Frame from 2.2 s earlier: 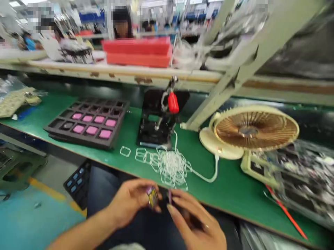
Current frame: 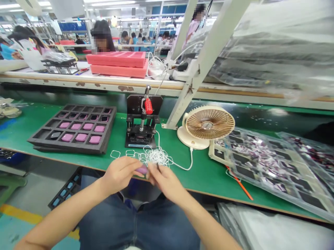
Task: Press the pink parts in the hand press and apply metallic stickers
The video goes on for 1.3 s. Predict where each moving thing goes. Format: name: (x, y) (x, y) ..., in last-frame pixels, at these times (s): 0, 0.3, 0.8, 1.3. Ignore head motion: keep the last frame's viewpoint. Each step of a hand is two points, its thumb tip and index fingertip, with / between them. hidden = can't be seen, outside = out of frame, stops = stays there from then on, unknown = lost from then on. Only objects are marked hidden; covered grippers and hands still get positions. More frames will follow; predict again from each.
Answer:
red-handled press lever: (148, 106) (147, 106) (147, 73) (147, 73)
pink watch case: (141, 169) (140, 144) (126, 146) (131, 137)
pink watch back cover: (142, 169) (140, 143) (127, 145) (131, 136)
left hand: (136, 167)/(144, 163) (141, 144)/(142, 145) (127, 146)/(129, 145) (132, 138)/(134, 137)
right hand: (150, 158)/(150, 175) (147, 115)/(144, 101) (148, 132)/(145, 131) (147, 139)/(141, 131)

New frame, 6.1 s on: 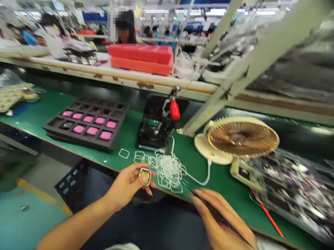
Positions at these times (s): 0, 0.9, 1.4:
black tweezers: hidden (183, 226) (185, 237)
pink watch case: (145, 176) (155, 192) (155, 193)
left hand: (150, 177)/(150, 169) (164, 194)/(164, 182) (164, 194)/(164, 182)

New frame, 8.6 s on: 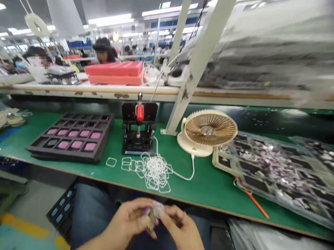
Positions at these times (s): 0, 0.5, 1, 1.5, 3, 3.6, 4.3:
red-handled press lever: (140, 112) (140, 112) (140, 112) (140, 112) (140, 112) (147, 88) (140, 81)
black tweezers: hidden hidden (167, 234) (148, 227) (149, 216) hidden hidden
pink watch case: (150, 219) (133, 196) (139, 200) (136, 191) (133, 191) (134, 150) (128, 144)
pink watch back cover: (158, 208) (143, 200) (142, 201) (138, 191) (134, 190) (134, 150) (128, 144)
left hand: (149, 221)/(156, 207) (131, 203)/(134, 186) (140, 212)/(141, 189) (138, 197)/(138, 180) (129, 188)/(138, 188) (135, 152)/(138, 150) (126, 147)/(131, 143)
right hand: (160, 217)/(158, 221) (143, 210)/(144, 202) (147, 212)/(143, 204) (144, 205)/(140, 195) (142, 194)/(136, 188) (143, 89)/(141, 78) (142, 145)/(137, 139)

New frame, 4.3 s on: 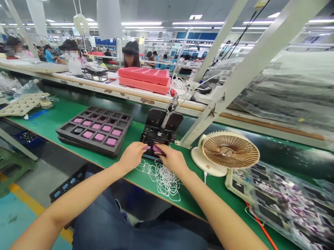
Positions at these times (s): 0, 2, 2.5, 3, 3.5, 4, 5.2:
red-handled press lever: (173, 92) hidden (171, 122) stops
black tweezers: hidden hidden (212, 191) (189, 192) (163, 190) (162, 200) (325, 243)
pink watch case: (157, 149) hidden (121, 124) stops
pink watch back cover: (157, 148) hidden (121, 124) stops
pink watch case: (112, 121) hidden (110, 114) (124, 151) (140, 172) (140, 173) hidden
left hand: (145, 150)/(149, 147) (113, 122)/(112, 120) (117, 117)/(115, 114) (128, 147)/(128, 142) (145, 169)/(147, 162) (146, 170)/(147, 163) unknown

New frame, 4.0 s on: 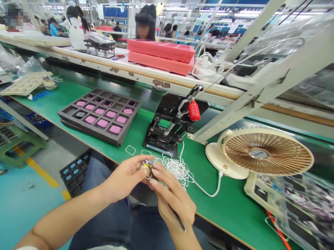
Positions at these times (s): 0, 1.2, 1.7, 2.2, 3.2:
black tweezers: (171, 207) outside outside outside (175, 181)
pink watch case: (146, 169) hidden (157, 195) (161, 182) (153, 163)
right hand: (154, 184)/(150, 182) outside outside outside (163, 173)/(156, 180)

